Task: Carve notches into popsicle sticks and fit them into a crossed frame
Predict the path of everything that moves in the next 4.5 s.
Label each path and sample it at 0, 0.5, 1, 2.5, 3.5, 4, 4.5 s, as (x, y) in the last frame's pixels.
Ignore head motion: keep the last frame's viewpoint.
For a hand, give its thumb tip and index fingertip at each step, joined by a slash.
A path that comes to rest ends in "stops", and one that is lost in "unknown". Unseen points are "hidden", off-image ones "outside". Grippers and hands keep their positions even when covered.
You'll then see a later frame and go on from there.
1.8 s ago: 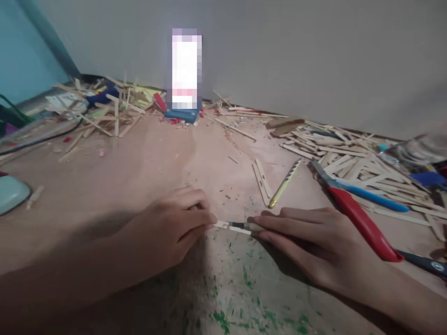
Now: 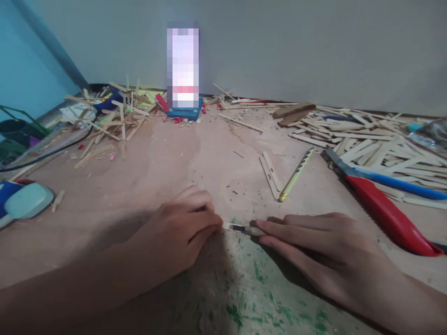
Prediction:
wooden-handled carving chisel: (256, 231) (252, 229) (252, 228) (261, 237) (256, 232) (265, 223) (266, 224)
notched popsicle stick: (229, 227) (228, 225) (226, 225) (232, 226) (231, 227) (239, 231) (236, 232)
left hand: (216, 219)/(224, 231) (215, 217)/(219, 232) (216, 218)/(219, 232) (220, 220)/(226, 229) (220, 222)/(222, 233) (221, 224)/(226, 231) (219, 232)/(226, 238)
right hand: (270, 237)/(255, 231) (267, 237)/(247, 233) (270, 237)/(253, 234) (261, 264)/(254, 236) (269, 242)/(253, 229) (282, 230)/(267, 219) unknown

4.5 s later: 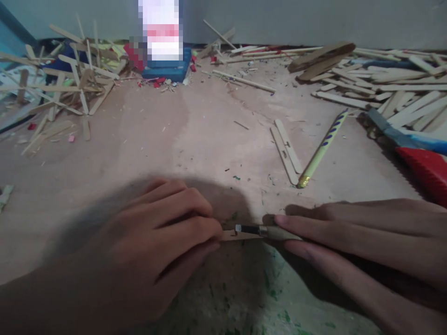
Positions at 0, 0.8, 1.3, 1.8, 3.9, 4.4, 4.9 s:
wooden-handled carving chisel: (282, 223) (285, 226) hidden hidden hidden hidden (255, 229)
notched popsicle stick: (237, 236) (243, 239) (229, 224) (229, 226) (224, 225) (223, 225) (220, 225)
left hand: (214, 238)/(223, 244) (210, 235)/(220, 243) (211, 222)/(216, 230) (211, 228)/(217, 239) (203, 220)/(205, 237) (202, 221)/(199, 242) (202, 220)/(200, 242)

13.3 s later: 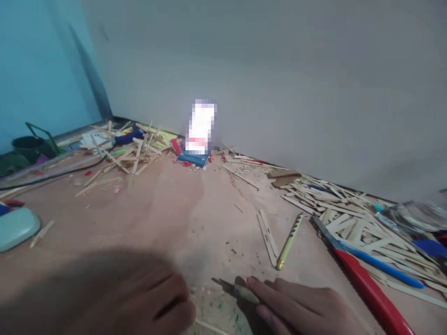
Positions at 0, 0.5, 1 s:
notched popsicle stick: (206, 326) (208, 312) (210, 301)

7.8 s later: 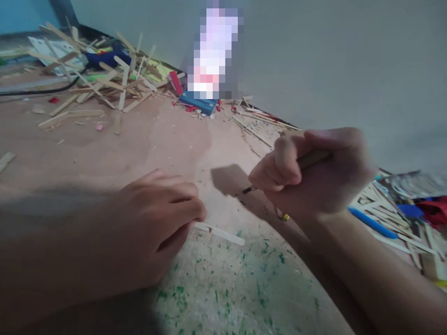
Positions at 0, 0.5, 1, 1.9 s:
wooden-handled carving chisel: (286, 171) (300, 178) (297, 174) (285, 187)
right hand: (326, 114)/(321, 179) (308, 136)/(304, 192) (311, 125)/(306, 188) (311, 124)/(305, 207)

